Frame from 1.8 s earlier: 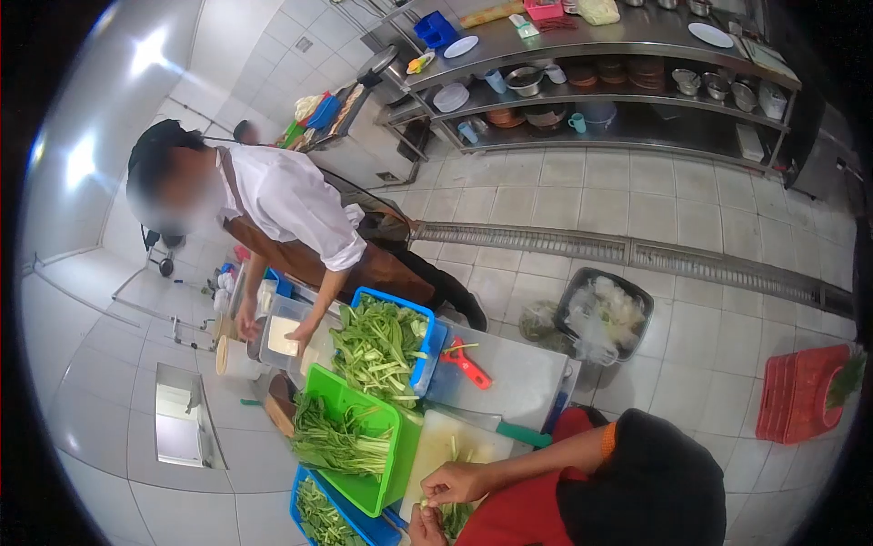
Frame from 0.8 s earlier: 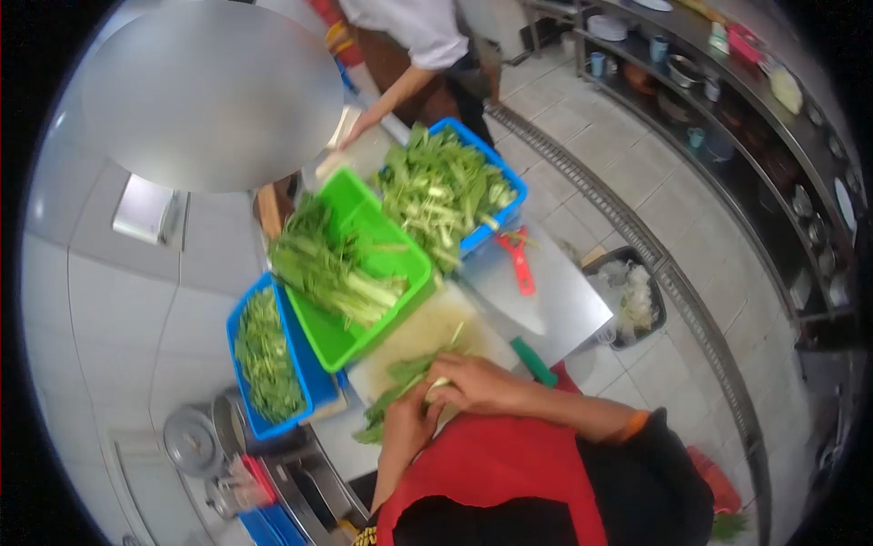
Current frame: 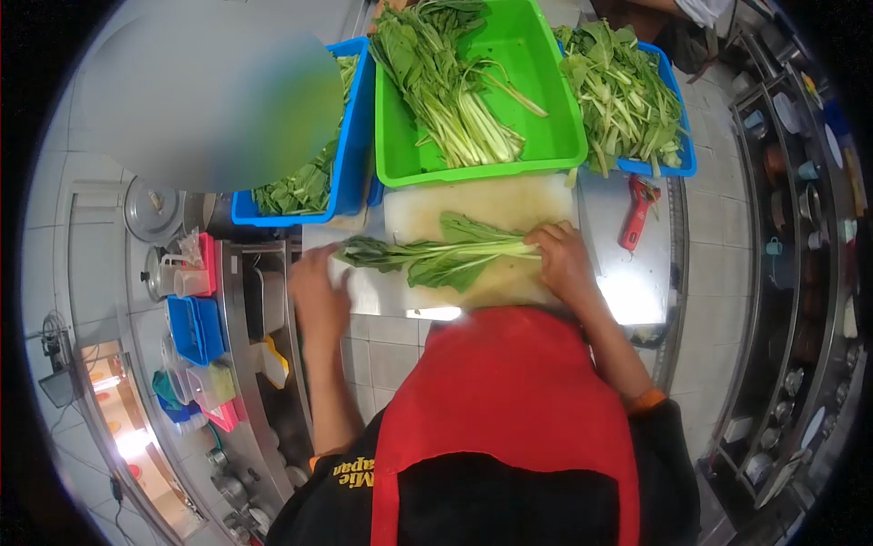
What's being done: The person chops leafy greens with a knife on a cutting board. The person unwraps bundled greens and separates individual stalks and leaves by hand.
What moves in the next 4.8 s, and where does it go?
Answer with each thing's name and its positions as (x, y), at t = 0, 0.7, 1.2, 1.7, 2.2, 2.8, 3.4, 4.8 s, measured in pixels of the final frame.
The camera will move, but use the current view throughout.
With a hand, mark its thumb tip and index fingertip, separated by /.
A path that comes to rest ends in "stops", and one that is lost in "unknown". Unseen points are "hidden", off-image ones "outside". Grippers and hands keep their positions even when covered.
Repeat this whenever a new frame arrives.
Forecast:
left hand: (349, 272)/(342, 246) (474, 214)/(473, 213) (473, 206)/(470, 195) (465, 215)/(479, 214) (375, 189)/(394, 195) (531, 258)/(541, 211) (514, 249)/(517, 220) (517, 234)/(517, 202)
right hand: (545, 247)/(531, 240) (515, 226)/(514, 215) (517, 224)/(516, 229) (514, 233)/(510, 246) (509, 254)/(516, 254) (629, 254)/(616, 251) (558, 241)/(547, 217) (531, 213)/(542, 189)

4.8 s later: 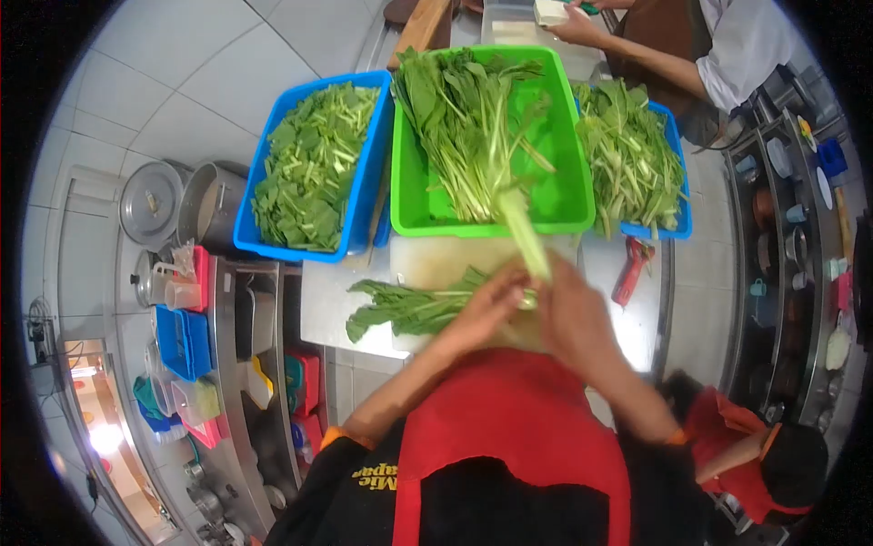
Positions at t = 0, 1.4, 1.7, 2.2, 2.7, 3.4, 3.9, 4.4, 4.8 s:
long-stemmed mustard green plant: (521, 229) (591, 255) (552, 252) (492, 257) (421, 259) (532, 290) (555, 302) (559, 304) (558, 296)
thin pale leaf stalk: hidden (590, 248) (589, 217) (598, 183) hidden hidden hidden hidden hidden
left hand: (524, 293)/(524, 261) (526, 319)/(515, 341) (494, 325)/(484, 351) (431, 339)/(429, 342) (393, 349)/(416, 341) (488, 359)/(489, 351) (467, 352)/(466, 378) (470, 355)/(466, 377) (480, 346)/(473, 368)
right hand: (543, 281)/(554, 258) (619, 284)/(602, 211) (571, 235)/(550, 200) (643, 171)/(620, 171) (585, 240)/(601, 230) (515, 302)/(565, 193) (613, 247)/(627, 226) (630, 227)/(641, 217) (663, 164)/(636, 179)

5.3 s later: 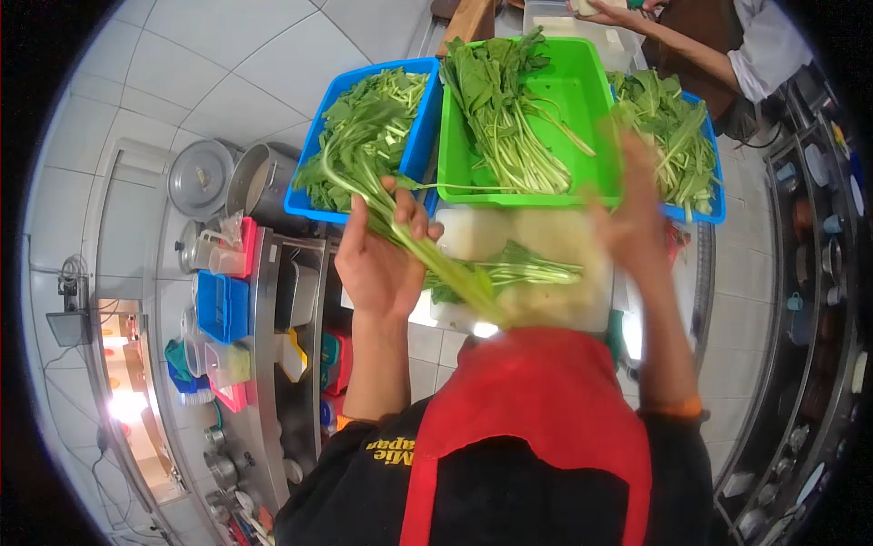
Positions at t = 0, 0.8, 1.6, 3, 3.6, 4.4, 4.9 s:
long-stemmed mustard green plant: (402, 229) (428, 201) (435, 212) (458, 231) (446, 245) (371, 286) (348, 299)
left hand: (356, 192)/(393, 183) (482, 226)/(472, 175) (469, 205)/(487, 217) (481, 216)/(493, 226) (457, 223)/(471, 211) (344, 261)/(354, 237) (315, 287)/(322, 259)
right hand: (597, 196)/(613, 131) (537, 251)/(536, 231) (531, 260)/(527, 256) (662, 158)/(667, 153) (540, 246)/(539, 241) (568, 284)/(564, 266) (574, 289)/(574, 271)

